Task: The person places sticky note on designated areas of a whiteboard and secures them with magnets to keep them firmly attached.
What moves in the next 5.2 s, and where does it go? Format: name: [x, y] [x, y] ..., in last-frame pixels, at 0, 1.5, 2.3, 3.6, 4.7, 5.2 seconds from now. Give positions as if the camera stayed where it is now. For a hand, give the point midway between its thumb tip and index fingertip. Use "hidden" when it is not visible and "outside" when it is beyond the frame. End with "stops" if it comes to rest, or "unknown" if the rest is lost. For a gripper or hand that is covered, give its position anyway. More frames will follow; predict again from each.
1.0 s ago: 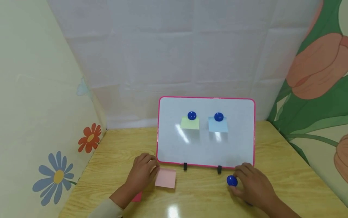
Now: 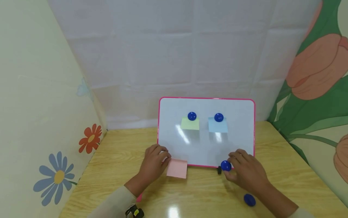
light pink sticky note: [177, 168] [186, 158] [189, 155] [188, 152] stops
round blue magnet: [226, 166] [213, 154] [206, 151] [194, 145] [191, 142] [191, 142]
left hand: [164, 159] [173, 149] [175, 147] [177, 144] stops
right hand: [221, 167] [208, 156] [202, 151] [190, 146] [186, 143] [194, 147]

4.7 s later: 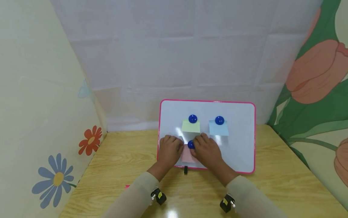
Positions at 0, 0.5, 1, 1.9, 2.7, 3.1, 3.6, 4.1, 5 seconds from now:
hot pink sticky note: [127, 187] [127, 187] [127, 187] [127, 187] [127, 187] [127, 187] [127, 187] [127, 187] [135, 195]
left hand: [177, 145] [176, 145] [176, 151] [168, 162] [154, 171] [149, 175] [142, 177] [137, 179] [129, 181]
right hand: [187, 145] [194, 150] [202, 156] [217, 167] [226, 177] [231, 182] [233, 187] [236, 192] [237, 204]

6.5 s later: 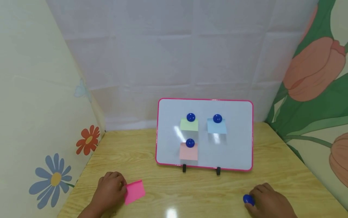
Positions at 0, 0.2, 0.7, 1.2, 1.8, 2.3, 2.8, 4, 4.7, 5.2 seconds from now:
hot pink sticky note: [135, 192] [136, 191] [149, 187] [161, 184] [177, 180] [189, 175] [199, 171] [211, 163] [215, 158] [216, 156]
round blue magnet: [249, 200] [249, 200] [249, 199] [248, 192] [245, 181] [243, 175] [241, 169] [231, 161] [228, 157] [226, 153]
left hand: [120, 187] [122, 185] [134, 179] [148, 175] [164, 170] [176, 165] [187, 160] [198, 153] [204, 148] [204, 146]
right hand: [240, 204] [241, 205] [241, 204] [242, 196] [239, 184] [238, 178] [235, 171] [225, 164] [222, 159] [220, 156]

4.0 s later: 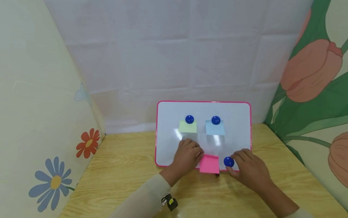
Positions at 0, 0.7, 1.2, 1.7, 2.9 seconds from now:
hot pink sticky note: [209, 164] [213, 160] [214, 157] [213, 156] [211, 155]
round blue magnet: [229, 162] [225, 158] [224, 154] [222, 152] [214, 145]
left hand: [197, 154] [203, 150] [203, 147] stops
right hand: [224, 165] [221, 160] [219, 157] [216, 154] [208, 147]

